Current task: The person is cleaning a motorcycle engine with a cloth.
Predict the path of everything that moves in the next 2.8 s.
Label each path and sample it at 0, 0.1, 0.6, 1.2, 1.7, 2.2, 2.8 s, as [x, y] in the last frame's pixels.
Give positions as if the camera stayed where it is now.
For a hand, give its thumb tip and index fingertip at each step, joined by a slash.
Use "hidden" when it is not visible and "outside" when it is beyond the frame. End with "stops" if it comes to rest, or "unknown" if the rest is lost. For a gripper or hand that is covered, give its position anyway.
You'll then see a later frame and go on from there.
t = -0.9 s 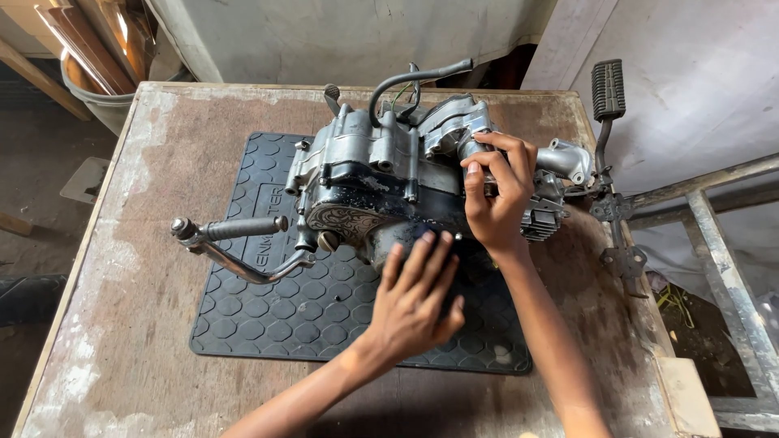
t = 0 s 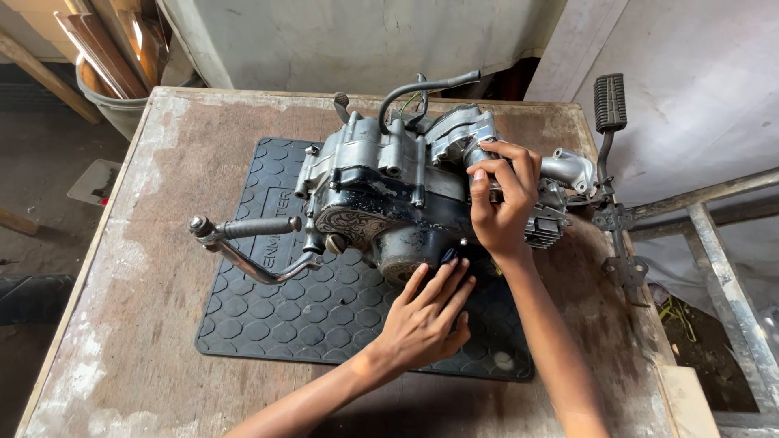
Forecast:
dark blue cloth: [450, 263] [446, 259] [433, 253] [427, 246] [438, 252] [454, 260] hidden
left hand: [462, 315]/[470, 274] [457, 304]/[466, 267] [458, 298]/[464, 253] [433, 269]/[424, 221] [460, 290]/[465, 258] [466, 310]/[467, 282] [457, 299]/[457, 274]

